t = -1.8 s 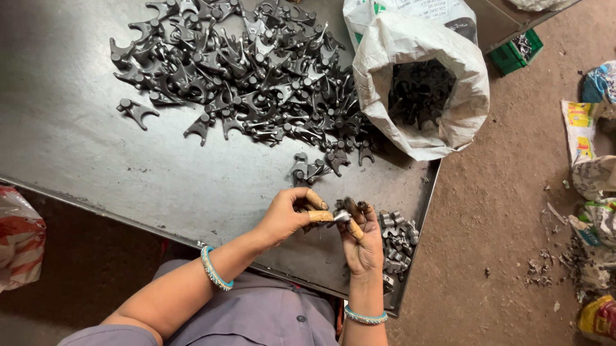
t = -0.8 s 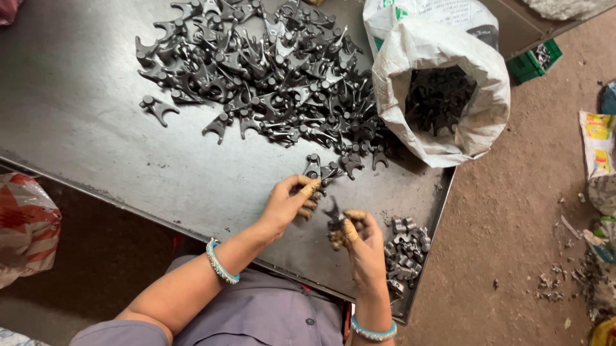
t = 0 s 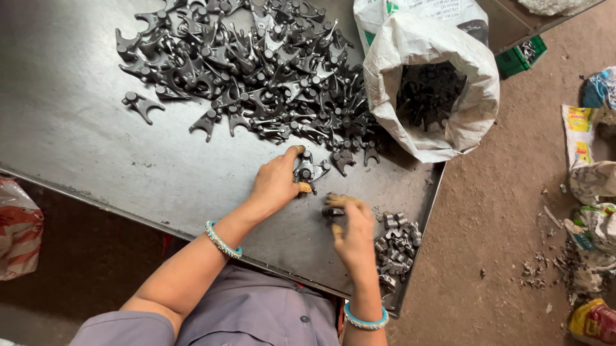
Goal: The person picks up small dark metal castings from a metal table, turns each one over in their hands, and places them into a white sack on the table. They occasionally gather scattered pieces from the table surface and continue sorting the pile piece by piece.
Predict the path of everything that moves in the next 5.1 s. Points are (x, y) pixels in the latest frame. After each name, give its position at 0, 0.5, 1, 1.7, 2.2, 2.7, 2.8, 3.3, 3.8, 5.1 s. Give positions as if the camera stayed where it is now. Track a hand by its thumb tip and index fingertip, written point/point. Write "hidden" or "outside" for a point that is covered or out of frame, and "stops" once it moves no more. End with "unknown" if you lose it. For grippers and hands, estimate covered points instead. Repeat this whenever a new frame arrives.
dark forked metal casting: (332, 210) (353, 211) (346, 215) (336, 195) (442, 308) (394, 329) (381, 328) hidden hidden hidden
left hand: (312, 187)/(302, 148) (329, 194)/(322, 180) (337, 205)/(331, 212) (305, 174)/(313, 175) (306, 177)/(304, 161) (296, 175)/(299, 161) (295, 175)/(298, 163) (284, 169)/(289, 160) (272, 168)/(276, 159) (284, 169)/(289, 169)
right hand: (336, 226)/(338, 205) (361, 217)/(370, 200) (355, 215)/(362, 199) (335, 206)/(343, 185) (451, 307)/(460, 302) (400, 316)/(407, 318) (388, 310)/(394, 311) (357, 299)/(356, 297) (353, 281)/(359, 280) (311, 209)/(327, 192)

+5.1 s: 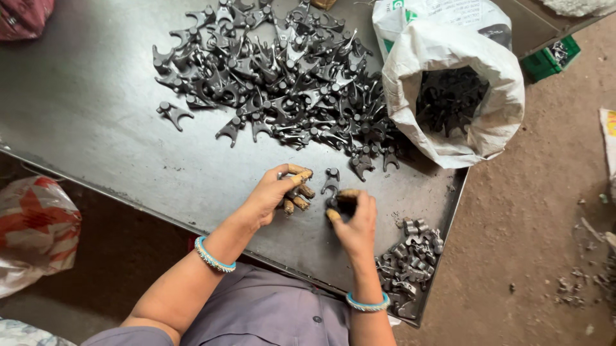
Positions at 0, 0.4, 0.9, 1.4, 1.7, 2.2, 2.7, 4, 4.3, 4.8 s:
dark forked metal casting: (174, 114) (174, 114) (174, 114) (174, 114) (174, 114) (174, 114) (174, 114) (193, 120) (227, 173) (235, 180)
dark forked metal casting: (337, 204) (341, 218) (293, 196) hidden hidden hidden hidden hidden hidden hidden
dark forked metal casting: (331, 180) (331, 180) (342, 187) (322, 215) (308, 209) hidden hidden hidden hidden hidden
dark forked metal casting: (361, 165) (361, 165) (361, 165) (361, 165) (360, 181) (348, 207) (319, 210) hidden hidden hidden
heap of dark metal castings: hidden hidden hidden hidden hidden hidden (267, 108) (248, 96) (262, 128) (336, 177)
left hand: (305, 172)/(310, 172) (328, 185)/(337, 193) (302, 165)/(314, 174) (329, 182)/(345, 198) (317, 178)/(334, 189) (330, 181)/(346, 194) (323, 183)/(339, 191) (216, 127)/(221, 49) (254, 158)/(239, 87) (317, 213)/(333, 159)
right hand: (331, 213)/(347, 196) (356, 224)/(358, 205) (335, 193)/(344, 175) (356, 190)/(367, 171) (352, 187)/(358, 174) (364, 198)/(359, 184) (363, 190)/(369, 175) (267, 145)/(259, 75) (289, 154)/(282, 114) (360, 197)/(356, 177)

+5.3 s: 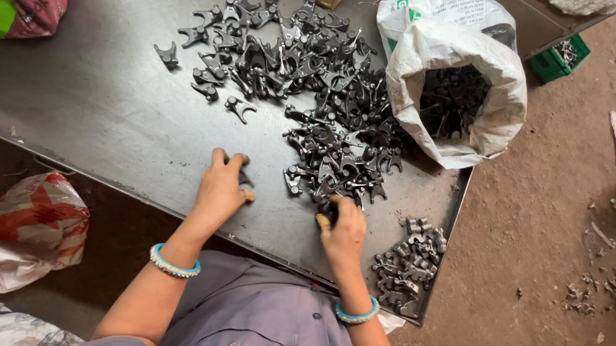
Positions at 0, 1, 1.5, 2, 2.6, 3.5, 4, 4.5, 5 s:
bunch of forked metal castings: hidden (323, 239) (325, 231) (325, 230) (333, 232) stops
left hand: (252, 194)/(246, 158) (328, 206)/(344, 231) (330, 200)/(346, 230) (329, 199)/(348, 217) (339, 201)/(352, 221) (332, 201)/(349, 221) (333, 206)/(352, 214) (333, 202)/(347, 219) (337, 205)/(353, 221)
right hand: (319, 216)/(334, 200) (364, 214)/(372, 207) (369, 216)/(381, 207) (364, 239)/(373, 216) (373, 196)/(392, 178) (380, 205)/(386, 197) (372, 214)/(384, 201) (380, 193)/(385, 185) (371, 204)/(388, 201)

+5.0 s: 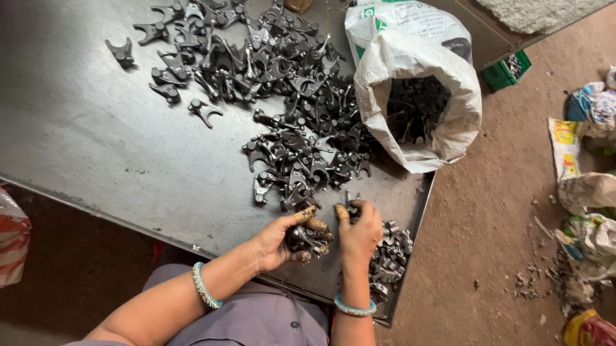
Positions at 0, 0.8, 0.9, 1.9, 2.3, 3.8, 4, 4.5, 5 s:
bunch of forked metal castings: (303, 238) (293, 235) (296, 236) (299, 241) (364, 188) hidden hidden hidden hidden
bunch of forked metal castings: hidden hidden hidden hidden hidden (271, 207) (280, 204) (304, 226) (277, 211)
left hand: (307, 210)/(323, 225) (296, 205)/(315, 217) (298, 206)/(317, 218) (308, 214)/(317, 225) (370, 149)/(380, 168) (289, 213)/(275, 206) (301, 207)/(289, 203) (306, 200)/(316, 215) (277, 187)/(288, 197)
right hand: (341, 207)/(357, 205) (351, 207)/(354, 204) (356, 209)/(363, 204) (337, 186)/(354, 165) (328, 244)/(339, 225) (354, 222)/(369, 206) (346, 212)/(358, 202) (337, 221)/(338, 203) (315, 213)/(324, 201)

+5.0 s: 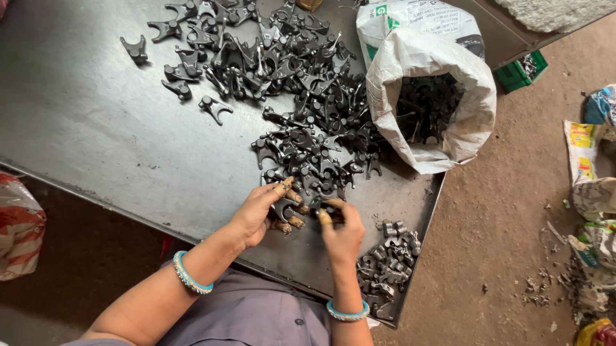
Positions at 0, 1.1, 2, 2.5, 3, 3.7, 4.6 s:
bunch of forked metal castings: (285, 209) (294, 203) (276, 187) (312, 224) (436, 105) hidden hidden
left hand: (285, 185)/(296, 195) (292, 178)/(313, 186) (264, 159)/(286, 163) (307, 197)/(322, 205) (435, 82)/(431, 93) (308, 189)/(312, 168) (312, 196)/(327, 205)
right hand: (323, 212)/(331, 200) (336, 235)/(345, 219) (314, 228)/(315, 215) (343, 220)/(341, 214) (405, 207)/(420, 199) (324, 218)/(335, 201) (333, 222)/(344, 208)

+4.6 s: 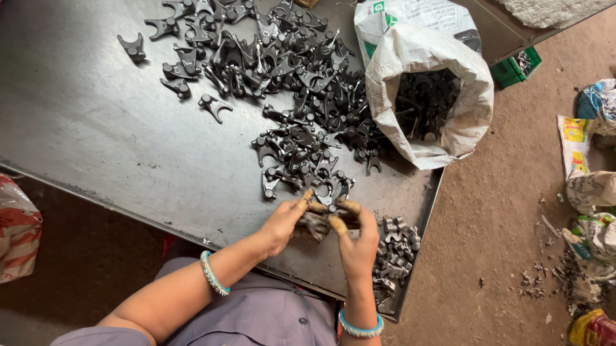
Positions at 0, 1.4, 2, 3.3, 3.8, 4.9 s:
bunch of forked metal castings: (312, 224) (304, 216) (292, 200) (327, 213) hidden hidden
left hand: (312, 193)/(326, 202) (297, 181)/(322, 197) (287, 166)/(314, 177) (334, 177)/(348, 198) (384, 130)/(391, 127) (332, 192)/(333, 187)
right hand: (333, 219)/(344, 205) (349, 207)/(347, 192) (345, 187)/(339, 171) (368, 203)/(372, 191) (334, 210)/(343, 200) (348, 198)/(345, 192)

